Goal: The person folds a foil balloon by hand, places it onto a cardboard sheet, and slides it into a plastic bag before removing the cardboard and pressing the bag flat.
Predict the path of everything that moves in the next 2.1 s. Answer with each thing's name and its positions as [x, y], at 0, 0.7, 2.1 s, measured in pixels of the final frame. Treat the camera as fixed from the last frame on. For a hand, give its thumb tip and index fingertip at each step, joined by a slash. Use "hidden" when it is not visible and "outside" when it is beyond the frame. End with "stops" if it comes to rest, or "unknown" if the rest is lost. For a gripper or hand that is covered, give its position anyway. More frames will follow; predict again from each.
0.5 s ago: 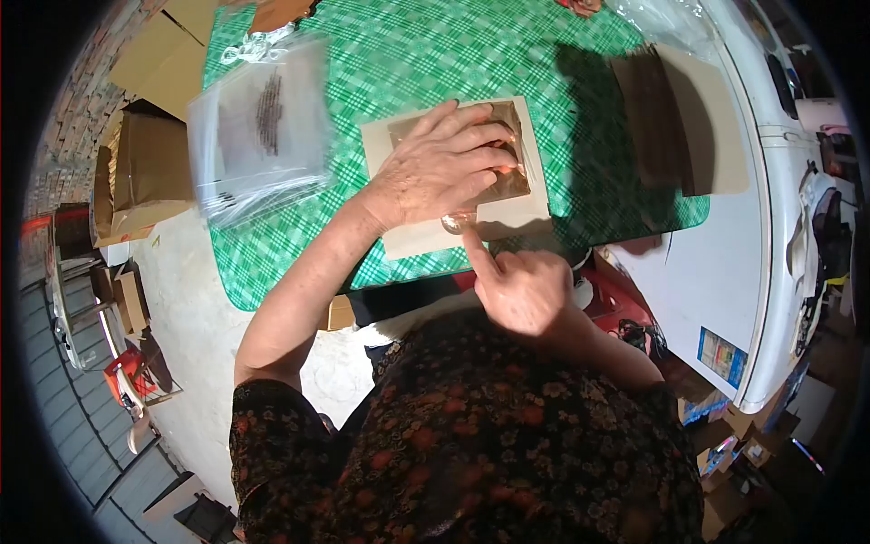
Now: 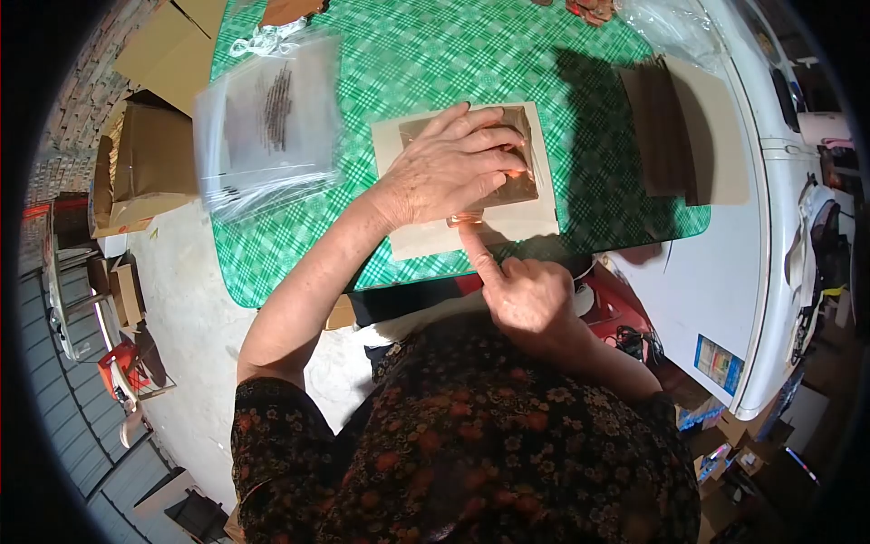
right hand: [491, 284]/[469, 225] [495, 276]/[476, 218] [509, 265]/[503, 200]

